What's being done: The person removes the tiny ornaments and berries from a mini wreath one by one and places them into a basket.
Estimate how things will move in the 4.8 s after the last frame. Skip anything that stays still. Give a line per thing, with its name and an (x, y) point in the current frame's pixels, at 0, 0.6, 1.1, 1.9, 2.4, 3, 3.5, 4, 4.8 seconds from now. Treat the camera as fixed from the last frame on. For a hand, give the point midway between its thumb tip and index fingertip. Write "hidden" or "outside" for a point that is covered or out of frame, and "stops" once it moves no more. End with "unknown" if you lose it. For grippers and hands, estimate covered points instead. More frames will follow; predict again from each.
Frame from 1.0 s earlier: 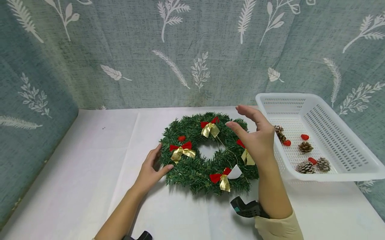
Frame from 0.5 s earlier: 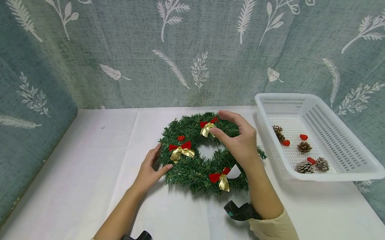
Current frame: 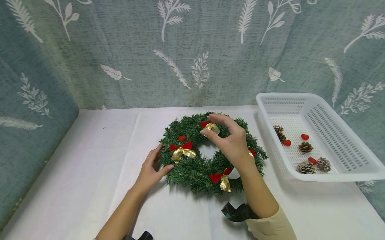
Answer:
small red heart ornament: (182, 139) (182, 139) hidden hidden (183, 138) (182, 139) (182, 138) (183, 135) (190, 127)
right hand: (201, 125) (179, 128) (171, 127) (174, 132) (176, 135) (175, 138) (175, 137) (175, 133) (182, 127)

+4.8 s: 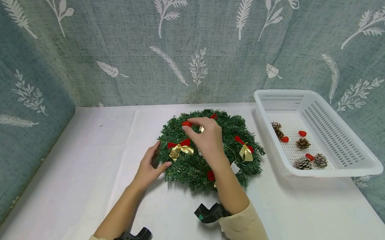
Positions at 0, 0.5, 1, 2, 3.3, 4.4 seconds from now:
small red heart ornament: (187, 124) (205, 118) (218, 118) (248, 117) (309, 122) hidden
right hand: (180, 123) (198, 118) (212, 118) (243, 117) (302, 121) (304, 122)

